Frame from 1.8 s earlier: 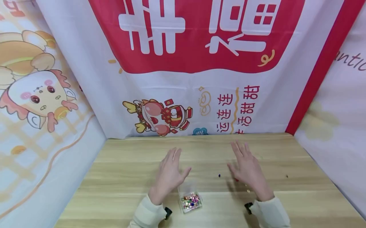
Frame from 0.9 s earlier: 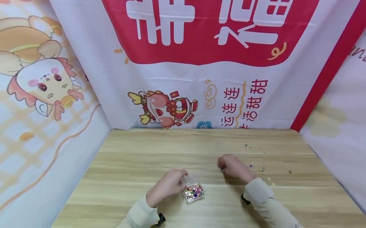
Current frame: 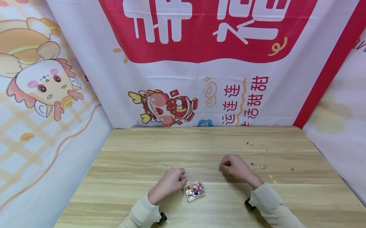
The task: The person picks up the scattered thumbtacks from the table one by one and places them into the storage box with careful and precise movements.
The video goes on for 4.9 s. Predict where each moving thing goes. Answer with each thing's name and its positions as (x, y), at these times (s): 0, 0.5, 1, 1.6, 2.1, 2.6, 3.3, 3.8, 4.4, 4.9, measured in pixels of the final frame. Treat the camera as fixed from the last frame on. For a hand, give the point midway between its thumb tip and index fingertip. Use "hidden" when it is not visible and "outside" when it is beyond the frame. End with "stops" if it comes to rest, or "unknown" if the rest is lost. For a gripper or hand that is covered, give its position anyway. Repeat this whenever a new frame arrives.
dark thumbtack: (220, 170) (218, 165) (217, 163) (217, 164) (214, 167) (207, 173) (201, 175) (197, 179) hidden hidden
right hand: (218, 167) (217, 165) (215, 164) (215, 163) (210, 167) (203, 173) (199, 176) (194, 179) (191, 182) (193, 179)

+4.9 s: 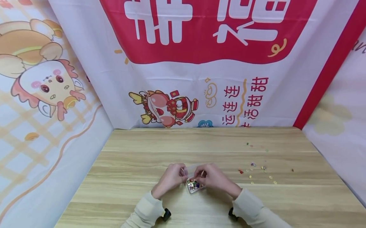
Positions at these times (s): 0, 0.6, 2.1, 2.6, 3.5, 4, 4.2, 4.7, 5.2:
gold thumbtack: (250, 177) hidden (249, 177) (250, 176) (241, 173) (232, 172) (227, 173) (217, 175) (209, 177)
right hand: (193, 179) (214, 173) (245, 176) (247, 176) (238, 173) (229, 172) (224, 173) (214, 174) (206, 178)

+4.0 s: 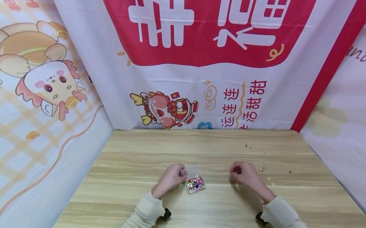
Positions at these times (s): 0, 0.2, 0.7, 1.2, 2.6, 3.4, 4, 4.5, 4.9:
gold thumbtack: (231, 172) (226, 173) (216, 175) (208, 177) (198, 180) hidden hidden hidden hidden
right hand: (228, 173) (223, 173) (214, 175) (205, 178) (194, 180) (216, 177) (229, 178) (241, 183) (247, 184)

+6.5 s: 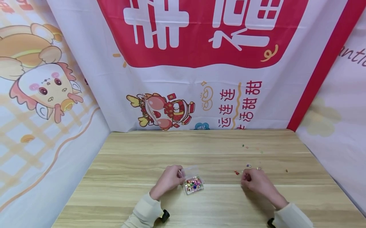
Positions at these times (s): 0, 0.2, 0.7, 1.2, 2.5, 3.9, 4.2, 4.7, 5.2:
gold thumbtack: (242, 183) (239, 181) (233, 180) (226, 178) (206, 181) hidden hidden hidden hidden
right hand: (239, 183) (236, 182) (230, 179) (223, 177) (204, 181) (202, 175) (212, 174) (224, 171) (230, 170)

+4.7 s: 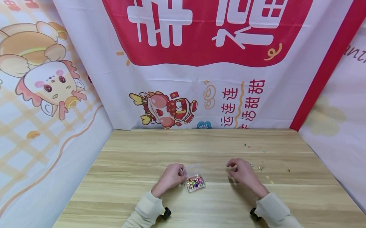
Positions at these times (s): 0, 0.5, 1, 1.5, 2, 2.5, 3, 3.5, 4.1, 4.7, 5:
red thumbtack: hidden hidden (235, 168) (235, 167) (231, 171) (223, 170) (215, 174) (207, 176) (201, 178) (199, 178) (198, 178)
right hand: (226, 170) (232, 169) (232, 169) (232, 167) (228, 169) (220, 170) (213, 174) (205, 176) (199, 180) (197, 179) (196, 177)

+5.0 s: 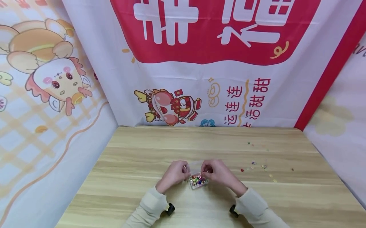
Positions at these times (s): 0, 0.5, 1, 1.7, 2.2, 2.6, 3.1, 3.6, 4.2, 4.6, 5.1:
red thumbtack: (242, 170) (242, 170) (242, 170) hidden hidden hidden (240, 169) (239, 168) (233, 167) (229, 167) (221, 168)
right hand: (199, 174) (198, 174) (200, 173) (223, 171) (237, 170) (239, 171) (237, 170) (236, 168) (230, 167) (226, 167) (217, 168)

